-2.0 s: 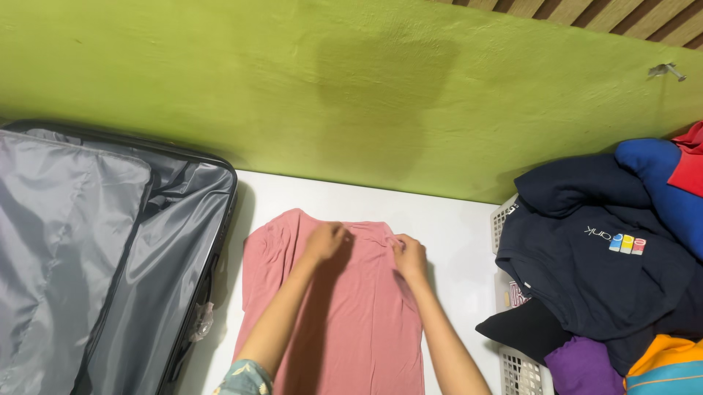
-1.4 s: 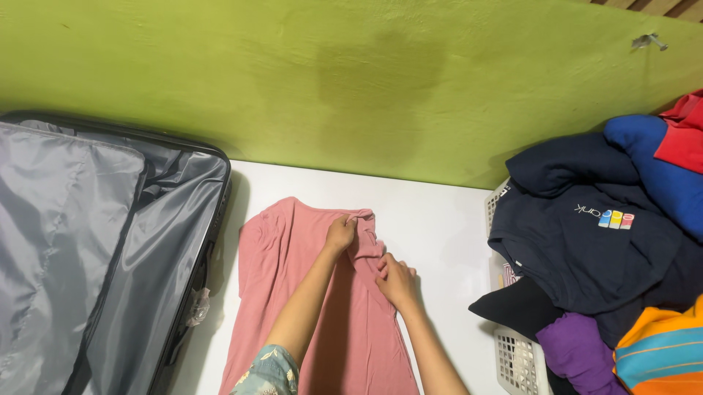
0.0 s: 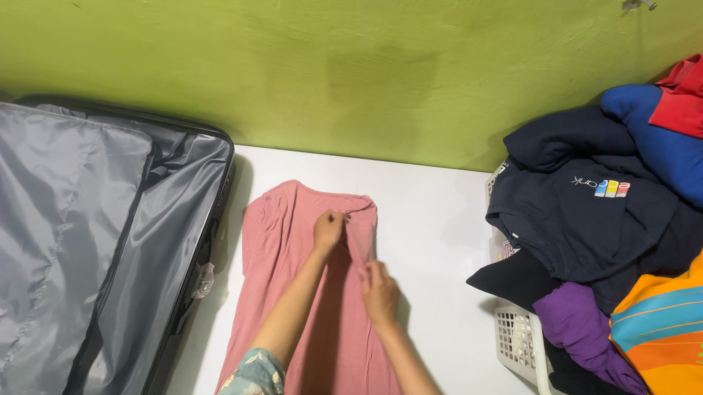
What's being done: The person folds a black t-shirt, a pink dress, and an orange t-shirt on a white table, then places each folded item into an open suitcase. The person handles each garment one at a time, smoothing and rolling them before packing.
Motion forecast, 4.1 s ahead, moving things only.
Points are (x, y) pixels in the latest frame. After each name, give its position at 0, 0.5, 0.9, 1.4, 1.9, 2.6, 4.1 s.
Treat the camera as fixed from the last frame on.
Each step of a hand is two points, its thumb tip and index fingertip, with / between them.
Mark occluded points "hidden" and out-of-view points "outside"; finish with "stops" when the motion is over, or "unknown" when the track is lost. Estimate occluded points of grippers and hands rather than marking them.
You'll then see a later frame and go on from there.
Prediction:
left hand: (342, 213)/(342, 223) (363, 224)/(349, 216) (361, 193)/(360, 194) (369, 203)/(365, 191) (362, 248)/(354, 255) (322, 247)/(312, 244) (355, 312)/(343, 317)
right hand: (359, 271)/(367, 269) (355, 296)/(364, 286) (385, 292)/(386, 294) (377, 295)/(379, 288) (358, 293)/(352, 284) (363, 317)/(366, 307) (365, 360)/(373, 357)

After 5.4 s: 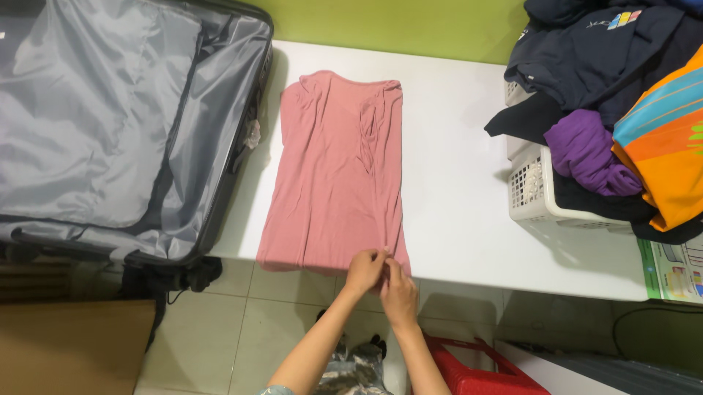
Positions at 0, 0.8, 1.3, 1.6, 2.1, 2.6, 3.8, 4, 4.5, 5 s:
left hand: (386, 251)/(382, 263) (365, 266)/(354, 271) (356, 253)/(350, 251) (368, 224)/(358, 221) (360, 202)/(352, 200) (358, 163)/(350, 162) (327, 117)/(323, 121) (344, 130)/(342, 127) (379, 171)/(377, 166) (349, 165)/(348, 149)
right hand: (385, 274)/(387, 261) (409, 274)/(412, 276) (398, 261)/(402, 260) (390, 237)/(395, 237) (394, 230)/(401, 232) (395, 186)/(400, 190) (391, 104)/(393, 104) (389, 108)/(390, 106) (387, 122)/(390, 116) (365, 158)/(370, 151)

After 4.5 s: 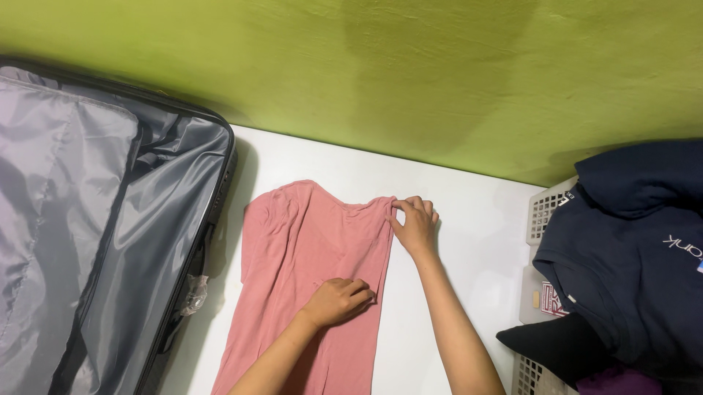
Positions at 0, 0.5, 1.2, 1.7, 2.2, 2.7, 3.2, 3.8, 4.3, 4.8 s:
pink dress: (311, 307) (314, 311) (316, 319) (312, 324) (327, 311) (322, 306) (323, 308) (326, 314) (325, 318) (323, 320)
left hand: (370, 302)/(367, 297) (330, 300)/(330, 278) (285, 238)/(276, 235) (325, 251)/(334, 246) (301, 210)/(305, 199) (314, 189)/(311, 182) (314, 189)/(305, 189) (305, 275)/(286, 283) (307, 255)/(304, 263) (299, 253)/(293, 249)
right hand: (389, 218)/(395, 209) (355, 273)/(361, 265) (324, 281)/(330, 268) (329, 248)/(333, 239) (335, 251)/(352, 240) (359, 245)/(366, 251) (294, 283)/(293, 273) (321, 288)/(334, 284) (302, 293)/(307, 284) (332, 298)/(339, 296)

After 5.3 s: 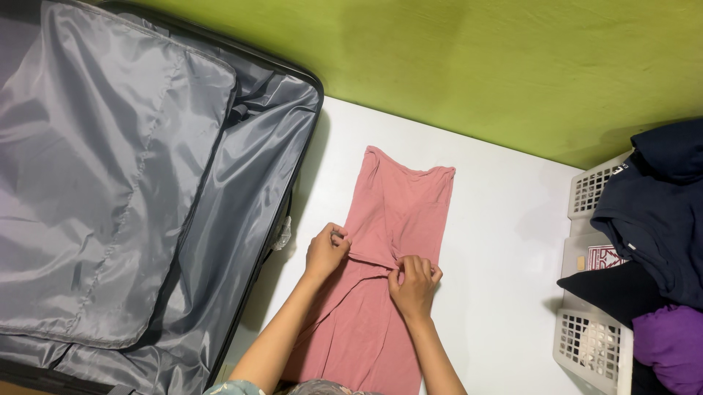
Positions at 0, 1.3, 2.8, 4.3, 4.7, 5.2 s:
pink dress: (377, 283) (384, 289) (399, 287) (388, 285) stops
left hand: (348, 240)/(343, 237) (310, 331)/(300, 329) (331, 360)/(334, 354) (367, 259)/(365, 256) (371, 256)/(371, 252) (364, 284)/(370, 265)
right hand: (397, 269)/(399, 266) (377, 362)/(382, 346) (376, 369)/(380, 371) (364, 337)/(377, 333) (365, 354)/(382, 344) (360, 377)/(376, 361)

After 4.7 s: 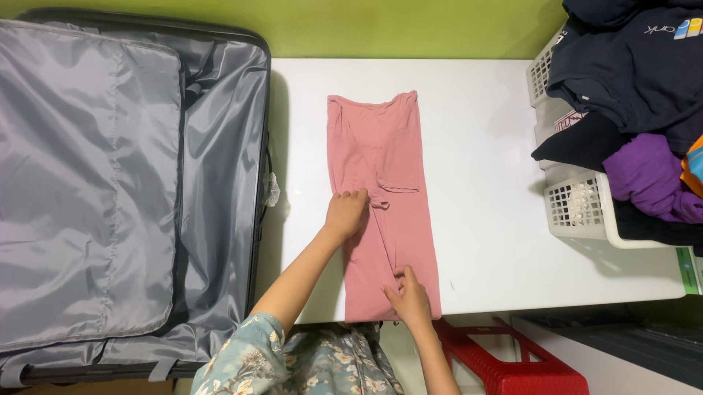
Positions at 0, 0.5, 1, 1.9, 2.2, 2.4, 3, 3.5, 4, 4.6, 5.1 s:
pink dress: (384, 227) (387, 222) (389, 225) (390, 220) (395, 238) (393, 247) (408, 321) (416, 285) (397, 213) (380, 214) (380, 208)
left hand: (363, 204)/(361, 200) (363, 226)/(363, 207) (357, 299)/(352, 290) (368, 337)/(362, 325) (364, 352)/(363, 348) (374, 369)/(373, 368) outside/(378, 393) (398, 303)/(398, 295) (364, 181)/(367, 183) (330, 153)/(335, 155) (338, 173)/(336, 164)
right hand: (384, 288)/(396, 275) (386, 312)/(396, 294) (407, 317)/(411, 308) (417, 334)/(419, 318) (425, 361)/(423, 355) (432, 377)/(428, 377) outside/(470, 393) (479, 292)/(467, 286) (446, 175)/(436, 176) (416, 155)/(408, 157) (404, 165)/(401, 150)

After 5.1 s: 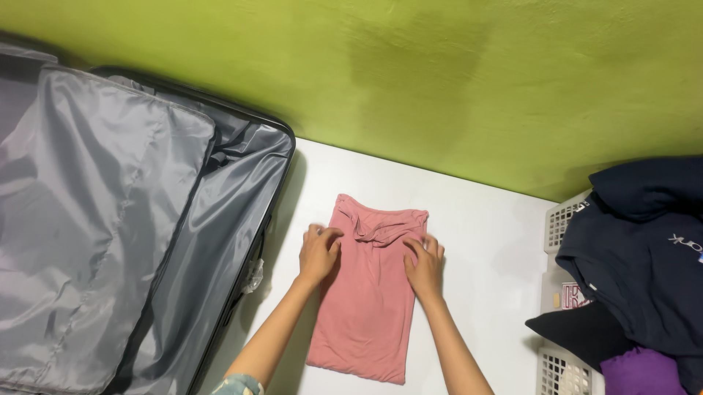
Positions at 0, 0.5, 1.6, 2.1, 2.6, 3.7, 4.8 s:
pink dress: (368, 291) (367, 298) (366, 295) (387, 255) (392, 274) (366, 348) (367, 337)
left hand: (338, 242)/(339, 232) (351, 214)/(349, 212) (354, 218)/(343, 210) (371, 187)/(359, 182) (344, 303)/(333, 298) (315, 388)/(313, 382) (314, 369)/(307, 368)
right hand: (405, 254)/(406, 239) (409, 241)/(421, 225) (406, 237)/(418, 236) (451, 217)/(453, 211) (445, 307)/(449, 298) outside outside

